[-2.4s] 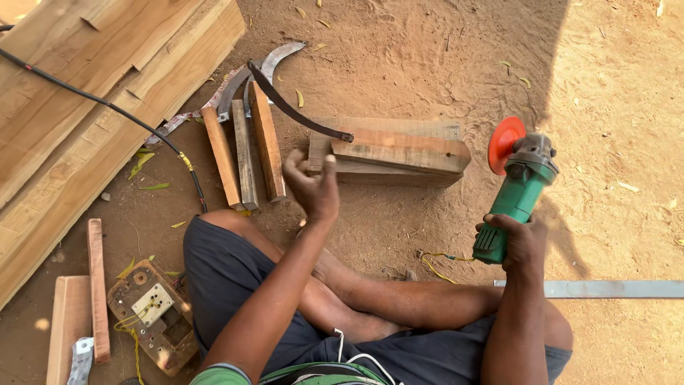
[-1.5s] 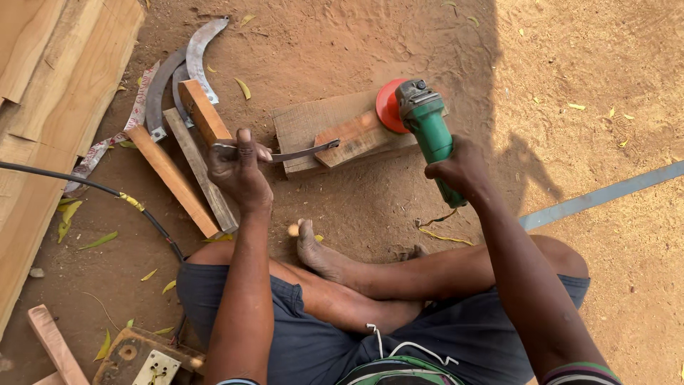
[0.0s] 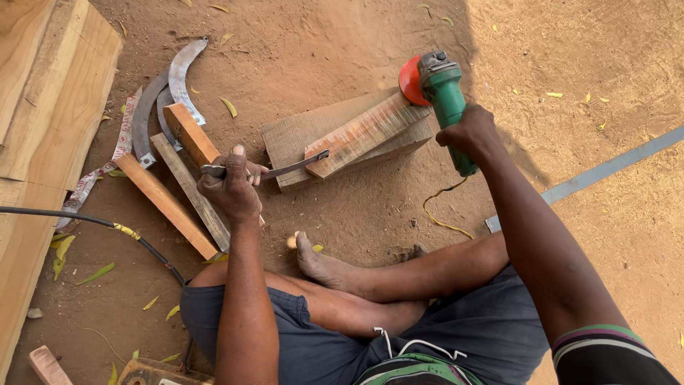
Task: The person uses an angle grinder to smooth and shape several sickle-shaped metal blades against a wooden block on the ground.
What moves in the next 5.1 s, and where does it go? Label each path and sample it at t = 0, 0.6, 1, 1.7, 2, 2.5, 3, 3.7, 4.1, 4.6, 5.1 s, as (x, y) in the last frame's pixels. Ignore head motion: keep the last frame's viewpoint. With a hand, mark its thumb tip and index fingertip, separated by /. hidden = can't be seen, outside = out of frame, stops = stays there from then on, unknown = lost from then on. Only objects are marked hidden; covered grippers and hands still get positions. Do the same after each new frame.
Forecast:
green angle grinder with orange disc: (447, 103) (354, 133) (396, 128) (447, 102) (446, 108) (413, 129) (466, 98) (396, 179) (401, 172) (431, 139) (455, 108)
curved blade mounted on a flat wooden board: (340, 147) (328, 156) (335, 145) (342, 142) (342, 139) (344, 139) (346, 137) (343, 133) (341, 130) (347, 131) (349, 131)
left hand: (237, 147)/(251, 173) (239, 143)/(255, 171) (239, 140)/(256, 168) (239, 147)/(251, 175) (240, 148)/(256, 175) (238, 146)/(253, 176) (241, 146)/(252, 177) (260, 156)/(270, 165) (258, 150)/(273, 169) (244, 142)/(266, 170) (242, 143)/(258, 170)
right hand: (442, 141)/(460, 129) (367, 174)/(375, 151) (402, 172)/(413, 147) (446, 143)/(464, 122) (441, 149)/(458, 129) (419, 172)/(432, 150) (460, 138)/(483, 120) (416, 219)/(419, 194) (420, 214)/(426, 191) (439, 181)/(452, 159) (450, 147)/(466, 129)

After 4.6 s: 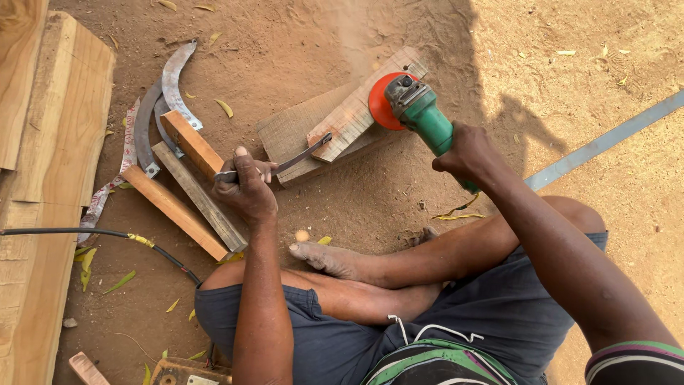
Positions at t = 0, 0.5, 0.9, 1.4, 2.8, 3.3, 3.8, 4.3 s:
green angle grinder with orange disc: (429, 123) (450, 88) (393, 130) (456, 76) (460, 81) (454, 103) (429, 112) (435, 97)
left hand: (237, 148)/(262, 173) (235, 149)/(255, 175) (234, 150)/(255, 176) (230, 148)/(250, 175) (227, 148)/(249, 173) (224, 149)/(248, 173) (216, 148)/(239, 173) (220, 150)/(240, 177)
right hand: (439, 166)/(452, 142) (448, 130)/(464, 109) (413, 168)/(417, 145) (451, 118)/(468, 98) (458, 121)/(477, 107) (456, 147)/(469, 135) (427, 157)/(438, 145) (436, 140)/(447, 128)

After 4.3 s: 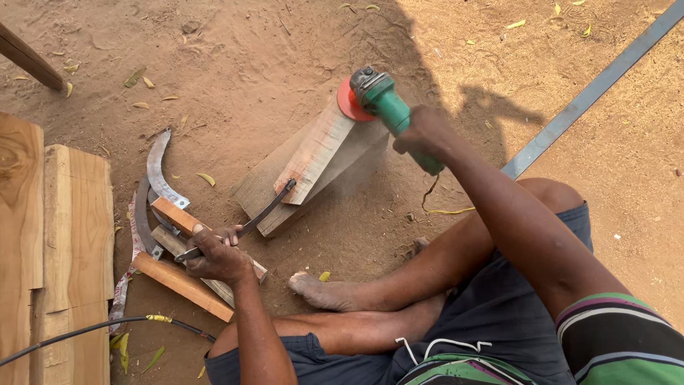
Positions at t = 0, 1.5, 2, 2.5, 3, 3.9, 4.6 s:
green angle grinder with orange disc: (389, 110) (355, 172) (388, 114) (346, 125) (415, 107) (415, 98) (363, 156)
curved blade mounted on a flat wooden board: (303, 170) (296, 181) (301, 168) (301, 167) (302, 161) (323, 165) (316, 177)
left hand: (195, 226)/(222, 242) (202, 223)/(232, 235) (202, 224)/(229, 240) (204, 223)/(226, 239) (191, 241)/(210, 220) (320, 232)/(326, 239) (327, 234)/(328, 244)
right hand: (402, 150)/(412, 134) (380, 206)/(385, 185) (409, 152)/(414, 130) (373, 160)/(376, 144) (416, 141)/(425, 132) (430, 140)/(437, 116) (389, 194)/(392, 162)

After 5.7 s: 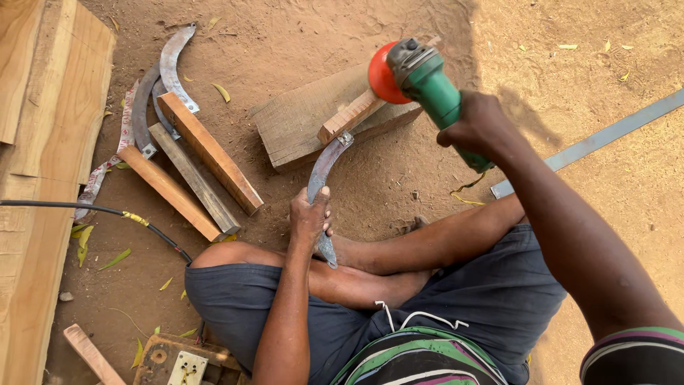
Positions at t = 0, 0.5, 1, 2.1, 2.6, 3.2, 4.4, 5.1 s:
green angle grinder with orange disc: (435, 94) (415, 107) (458, 78) (378, 139) (424, 105) (443, 61) (457, 94) (386, 125)
curved blade mounted on a flat wooden board: (346, 120) (344, 124) (344, 124) (356, 111) (347, 124) (338, 125) (324, 130) (323, 137)
left hand: (330, 188)/(325, 196) (329, 192)/(326, 201) (327, 195)/(322, 205) (329, 193)/(330, 206) (325, 191)/(325, 203) (304, 201)/(307, 210) (168, 141)/(203, 144) (198, 142)/(214, 145)
right hand: (444, 140)/(455, 114) (433, 154)/(444, 127) (467, 127)/(487, 100) (401, 177)/(401, 151) (434, 149)/(443, 123) (439, 104)/(448, 82) (452, 138)/(464, 118) (402, 170)/(408, 138)

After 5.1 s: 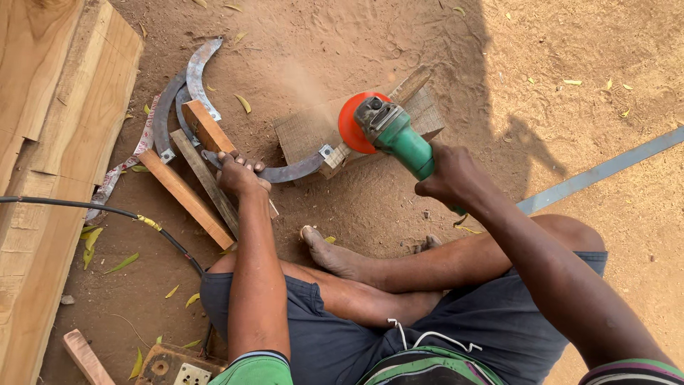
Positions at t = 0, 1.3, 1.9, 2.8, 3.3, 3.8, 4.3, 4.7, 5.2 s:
green angle grinder with orange disc: (407, 145) (468, 110) (416, 152) (464, 141) (438, 162) (488, 115) (475, 139) (491, 133) (503, 130)
curved blade mounted on a flat wooden board: (340, 153) (344, 166) (346, 165) (350, 160) (350, 160) (353, 153) (339, 155) (325, 145) (351, 140)
left hand: (218, 150)/(233, 154) (215, 147)/(233, 153) (221, 145)/(236, 151) (209, 129)/(230, 138) (216, 124)/(236, 134) (207, 127)/(229, 137) (206, 143)/(208, 149) (277, 177)/(270, 160) (318, 177)/(305, 187)
right hand: (421, 190)/(427, 159) (473, 154)/(487, 129) (432, 195)/(442, 169) (473, 186)/(479, 157) (459, 208)/(462, 178) (492, 159)/(507, 137) (470, 166)/(473, 160) (477, 159)/(481, 152) (487, 159)/(487, 154)

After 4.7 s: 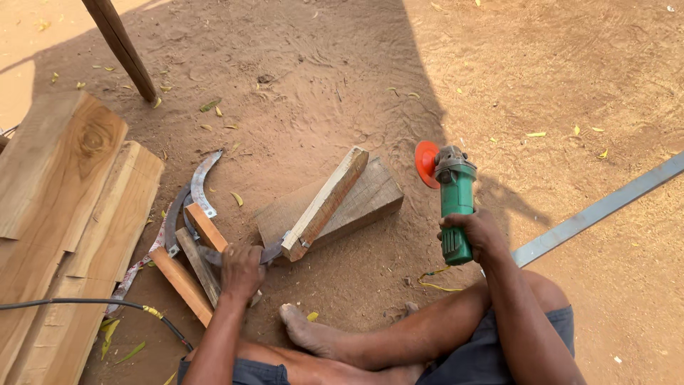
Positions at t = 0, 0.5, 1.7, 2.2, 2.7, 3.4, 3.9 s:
green angle grinder with orange disc: (455, 196) (462, 192) (382, 231) (431, 188) (383, 223) (414, 191) (357, 211)
curved blade mounted on a flat wooden board: (310, 225) (331, 218) (326, 225) stops
left hand: (268, 259)/(261, 244) (302, 255)/(293, 266) (303, 260)/(295, 259) (298, 267)/(295, 268) stops
right hand: (446, 222)/(452, 214) (452, 220)/(456, 215) (400, 270)/(404, 245) (435, 223)/(448, 204) (397, 260)/(404, 237) (419, 227)/(430, 206) (372, 249)/(379, 225)

